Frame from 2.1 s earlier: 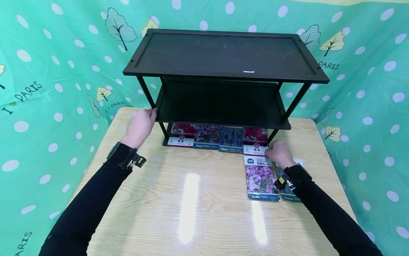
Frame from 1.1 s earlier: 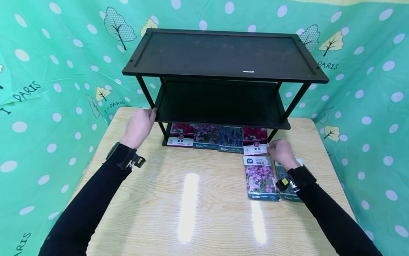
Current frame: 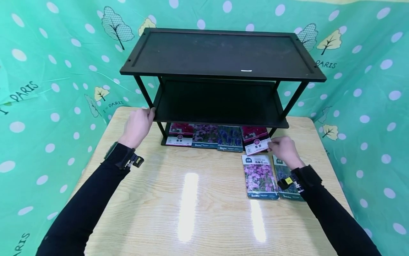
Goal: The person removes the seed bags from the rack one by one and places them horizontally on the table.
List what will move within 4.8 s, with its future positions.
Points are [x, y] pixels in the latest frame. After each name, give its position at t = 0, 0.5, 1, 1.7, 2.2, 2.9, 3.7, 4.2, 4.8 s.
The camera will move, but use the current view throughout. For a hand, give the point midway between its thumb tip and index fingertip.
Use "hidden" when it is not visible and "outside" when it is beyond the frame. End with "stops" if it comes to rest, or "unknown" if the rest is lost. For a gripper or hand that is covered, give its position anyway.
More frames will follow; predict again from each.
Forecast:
red flower seed packet: [256, 137] [255, 137] [252, 139] [246, 141] [245, 144] [241, 151] [240, 166] [236, 174] [232, 179]
right hand: [272, 146] [271, 143] [267, 146] [262, 151] [261, 157] [258, 166] [255, 185] [252, 193] [247, 196]

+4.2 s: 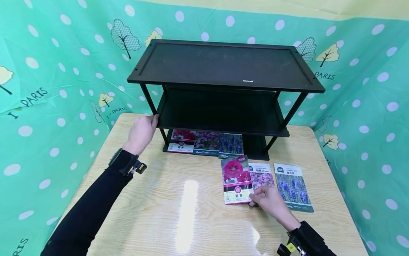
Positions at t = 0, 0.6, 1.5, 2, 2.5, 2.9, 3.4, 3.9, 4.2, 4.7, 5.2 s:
right hand: [253, 199] [248, 202] [245, 197] [247, 193] [259, 168] [261, 158] [261, 155] [261, 154] [262, 152] [253, 150] [243, 152]

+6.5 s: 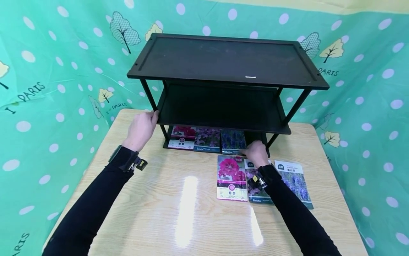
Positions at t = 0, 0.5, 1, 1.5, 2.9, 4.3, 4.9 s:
right hand: [246, 153] [247, 153] [246, 153] [248, 153] [247, 145] [243, 147] [239, 152]

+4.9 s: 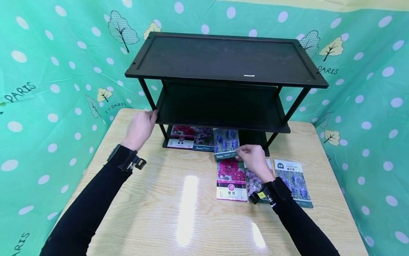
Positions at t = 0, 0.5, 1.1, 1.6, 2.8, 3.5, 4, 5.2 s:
blue lavender seed packet: [226, 142] [222, 143] [218, 147] [214, 150] [209, 170] [206, 173] [205, 173] [203, 175]
right hand: [238, 151] [235, 153] [231, 159] [228, 164] [222, 187] [219, 189] [217, 192] [216, 191]

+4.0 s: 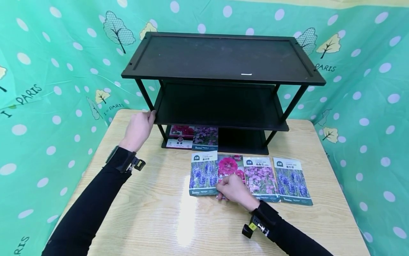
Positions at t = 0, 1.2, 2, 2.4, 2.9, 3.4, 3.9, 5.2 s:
right hand: [217, 192] [215, 191] [221, 178] [224, 170] [224, 154] [220, 148] stops

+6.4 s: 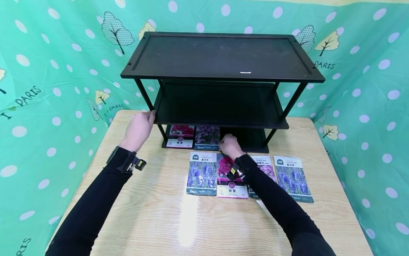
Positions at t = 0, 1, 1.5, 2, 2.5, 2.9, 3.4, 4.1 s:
purple flower seed packet: [207, 137] [209, 137] [209, 137] [209, 136] [205, 138] [199, 141] [188, 151] [182, 163]
right hand: [221, 148] [222, 143] [224, 140] [224, 139] [218, 144] [212, 151] [201, 166] [194, 179]

